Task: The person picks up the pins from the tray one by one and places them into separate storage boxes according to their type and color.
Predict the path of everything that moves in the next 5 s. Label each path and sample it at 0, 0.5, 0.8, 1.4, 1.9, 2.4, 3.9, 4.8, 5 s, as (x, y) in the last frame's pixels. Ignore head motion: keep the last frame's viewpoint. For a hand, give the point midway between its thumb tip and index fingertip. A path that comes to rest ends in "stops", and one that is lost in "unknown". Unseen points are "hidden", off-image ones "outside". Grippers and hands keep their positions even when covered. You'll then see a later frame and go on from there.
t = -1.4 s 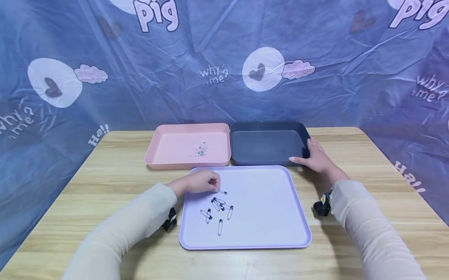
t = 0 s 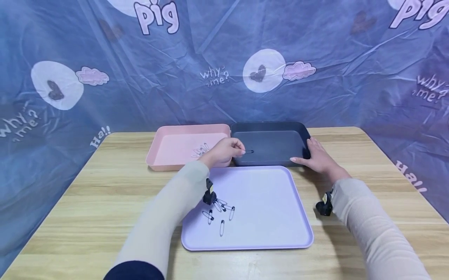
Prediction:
black safety pin: (249, 152) (257, 147) (260, 146) (261, 151) stops
left hand: (249, 153) (257, 147) (261, 147) (262, 148) (262, 148) (263, 144) (228, 181) (211, 209) (209, 213)

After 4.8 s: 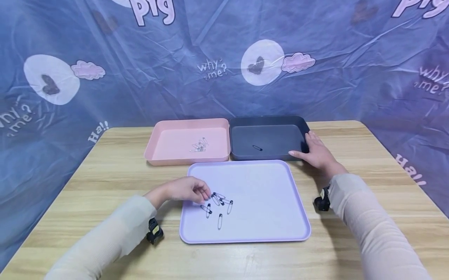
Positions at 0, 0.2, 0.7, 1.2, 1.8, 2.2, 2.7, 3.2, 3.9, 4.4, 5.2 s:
pair of black safety pins: (207, 210) (207, 210) (207, 211) (209, 207) (209, 206) (220, 190) (238, 165) (252, 148) (257, 143) stops
left hand: (210, 203) (207, 207) (207, 212) (208, 209) (211, 206) (222, 188) (240, 163) (254, 146) (260, 139) (259, 141) (262, 137)

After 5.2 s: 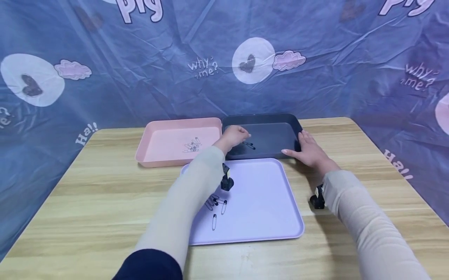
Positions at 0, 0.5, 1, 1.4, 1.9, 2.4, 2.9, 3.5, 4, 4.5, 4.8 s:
black safety pin: (208, 205) (208, 205) (208, 205) (208, 205) (208, 205) (208, 205) (208, 205) (208, 206) (217, 187) (235, 164) (240, 149)
left hand: (254, 136) (249, 144) (236, 157) (223, 168) (213, 185) (208, 202) (209, 206) (208, 205) (217, 187) (235, 162) (241, 148)

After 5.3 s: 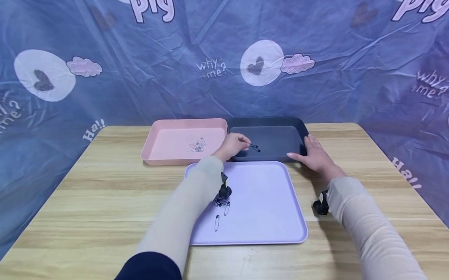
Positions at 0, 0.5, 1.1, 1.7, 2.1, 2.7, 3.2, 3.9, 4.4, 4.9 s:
left hand: (254, 145) (256, 145) (257, 145) (259, 143) (255, 152) (235, 170) (222, 181) (214, 195) (212, 200) (214, 203)

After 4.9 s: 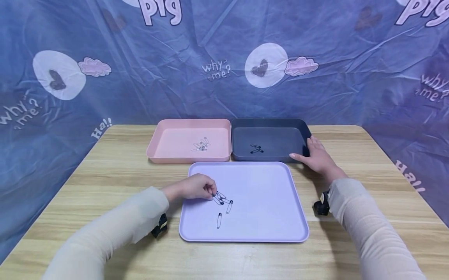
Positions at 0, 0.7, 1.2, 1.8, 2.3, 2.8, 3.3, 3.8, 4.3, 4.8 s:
black safety pin: (215, 199) (217, 197) (226, 178) (244, 159) (253, 147) (259, 143) (261, 144) stops
left hand: (217, 200) (217, 198) (226, 179) (245, 158) (253, 146) (260, 143) (263, 142) (264, 144) (264, 140) (264, 141)

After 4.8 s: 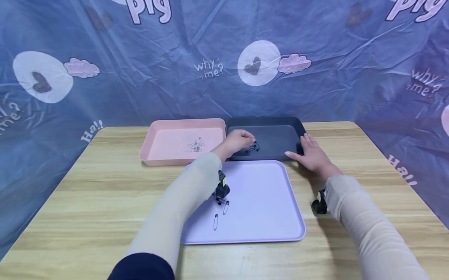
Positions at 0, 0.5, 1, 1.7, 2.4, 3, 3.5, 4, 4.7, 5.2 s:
black safety pin: (217, 195) (217, 195) (217, 195) (217, 195) (217, 194) (218, 192) (223, 180) (234, 164) (249, 144) (255, 145)
left hand: (259, 140) (250, 150) (236, 164) (222, 183) (216, 194) (216, 193) (221, 182) (232, 164) (248, 143) (258, 141)

